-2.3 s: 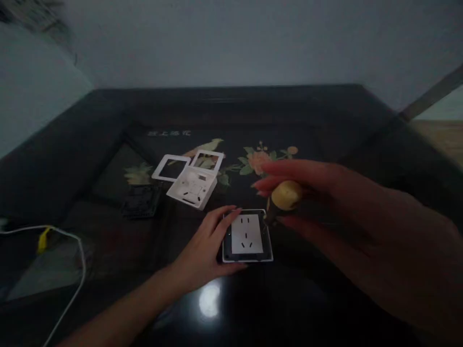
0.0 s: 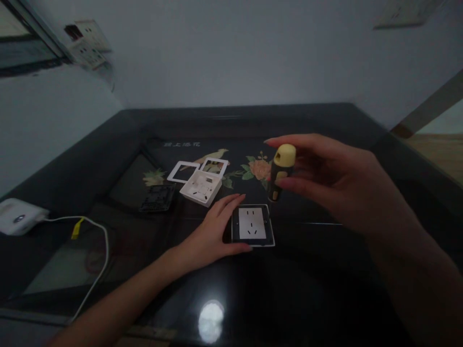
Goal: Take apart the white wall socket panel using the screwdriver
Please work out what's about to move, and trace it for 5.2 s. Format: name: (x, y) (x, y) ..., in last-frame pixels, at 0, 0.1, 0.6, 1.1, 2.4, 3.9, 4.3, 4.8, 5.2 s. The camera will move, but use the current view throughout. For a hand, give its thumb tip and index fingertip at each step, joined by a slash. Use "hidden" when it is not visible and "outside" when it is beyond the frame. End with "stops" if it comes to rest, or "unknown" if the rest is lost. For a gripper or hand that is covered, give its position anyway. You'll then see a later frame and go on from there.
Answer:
yellow and black screwdriver: (279, 176) (274, 180) (240, 188) (218, 174) (233, 183) (237, 183) (234, 182) stops
left hand: (250, 247)/(247, 196) (244, 214)/(246, 186) (240, 171)/(240, 162) (225, 160)/(224, 152) (242, 182)/(249, 173) (246, 192)/(259, 166) (245, 193)/(254, 169) (240, 189)/(261, 166) (245, 192)/(252, 173)
right hand: (274, 183)/(264, 148) (270, 186)/(262, 145) (250, 196)/(258, 150) (252, 251)/(243, 213) (252, 245)/(248, 210) stops

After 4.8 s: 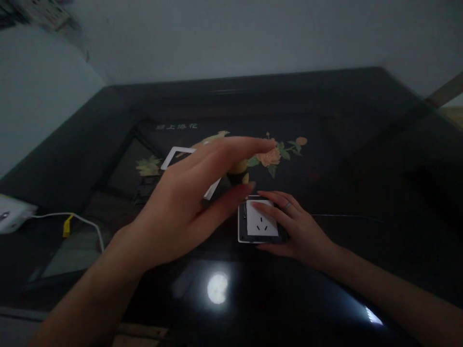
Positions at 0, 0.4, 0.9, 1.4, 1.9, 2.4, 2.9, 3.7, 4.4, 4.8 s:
left hand: (248, 188)/(283, 154) (256, 192)/(267, 166) (255, 196)/(257, 166) (251, 187)/(255, 163) (246, 186)/(257, 158) (239, 177)/(262, 144) (237, 174)/(267, 144) (249, 182)/(274, 152) (244, 182)/(262, 148) (242, 188)/(267, 139)

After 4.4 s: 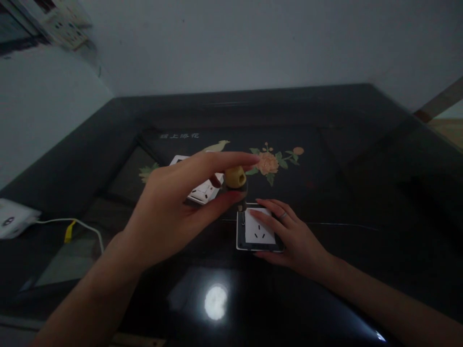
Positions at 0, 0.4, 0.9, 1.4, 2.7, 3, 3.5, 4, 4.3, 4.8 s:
yellow and black screwdriver: (237, 185) (234, 184) (232, 184) (236, 186) (236, 189) (240, 196) (237, 199) (235, 194) (235, 195) (236, 198)
left hand: (241, 192)/(256, 162) (239, 196)/(260, 155) (237, 195)/(251, 154) (244, 198)/(259, 167) (242, 197)/(259, 172) (242, 207)/(269, 179) (244, 213)/(261, 179) (245, 206)/(260, 180) (228, 201)/(268, 163) (243, 207)/(265, 169)

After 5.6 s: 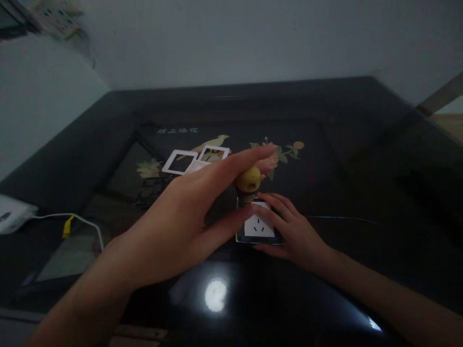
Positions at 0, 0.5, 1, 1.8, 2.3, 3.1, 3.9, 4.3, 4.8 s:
yellow and black screwdriver: (247, 186) (241, 189) (232, 186) (209, 187) (197, 197) (216, 206) (226, 207) (210, 219) hidden
dark socket module with white face: (259, 220) (259, 220) (259, 219) (259, 219) (258, 220) (260, 219) (260, 212) (260, 206) (205, 220)
left hand: (253, 203)/(277, 154) (242, 203)/(286, 148) (232, 195)/(266, 165) (236, 195)/(230, 181) (201, 194)/(199, 196) (212, 212)/(219, 199) (219, 216)/(224, 203) (222, 218)/(229, 210) (203, 212)/(216, 206)
right hand: (256, 241)/(250, 206) (256, 241)/(249, 205) (256, 241)/(249, 205) (256, 240)/(249, 205) (263, 245)/(251, 205) (269, 239)/(254, 209) (269, 227)/(261, 207) (276, 218)/(264, 200) (224, 246)/(213, 216)

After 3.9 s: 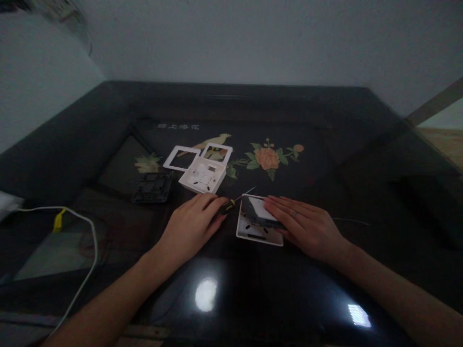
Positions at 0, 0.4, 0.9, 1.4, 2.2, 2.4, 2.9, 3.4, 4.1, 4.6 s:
yellow and black screwdriver: (229, 205) (217, 216) hidden hidden hidden hidden hidden hidden hidden hidden
dark socket module with white face: (265, 211) (267, 204) (214, 217) (219, 221) (223, 227) (222, 224) (223, 216) (228, 213) stops
left hand: (222, 214)/(227, 202) (228, 215)/(234, 208) (214, 209)/(223, 203) (225, 216)/(223, 206) (230, 224)/(230, 205) (230, 221)/(231, 209) (231, 225)/(226, 203) (228, 210)/(224, 196) (217, 208)/(212, 185) (217, 215)/(218, 208)
right hand: (274, 225)/(265, 206) (283, 216)/(271, 199) (232, 242)/(221, 213) (240, 214)/(233, 204) (240, 216)/(235, 211) (241, 218)/(238, 219) (253, 183)/(246, 183) (240, 202)/(256, 218) (246, 196)/(255, 214) (245, 196)/(252, 215)

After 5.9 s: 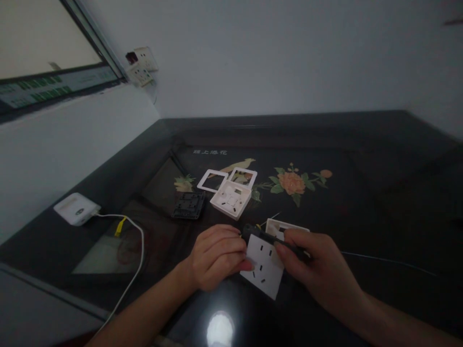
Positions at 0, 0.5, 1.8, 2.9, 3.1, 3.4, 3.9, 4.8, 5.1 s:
dark socket module with white face: (263, 265) (266, 266) hidden (219, 169) (221, 165) (222, 166) (221, 167) stops
white square cover frame: (213, 180) (213, 180) (213, 180) (213, 180) (210, 182) (205, 179) stops
left hand: (252, 266)/(247, 263) (250, 267)/(247, 265) (217, 220)/(218, 224) (217, 225)/(220, 223) (218, 225)/(220, 224) (218, 226)/(220, 223) (217, 225)/(221, 223) (199, 209)/(200, 192) (197, 205)/(195, 192)
right hand: (276, 246)/(299, 271) (273, 238)/(294, 260) unknown

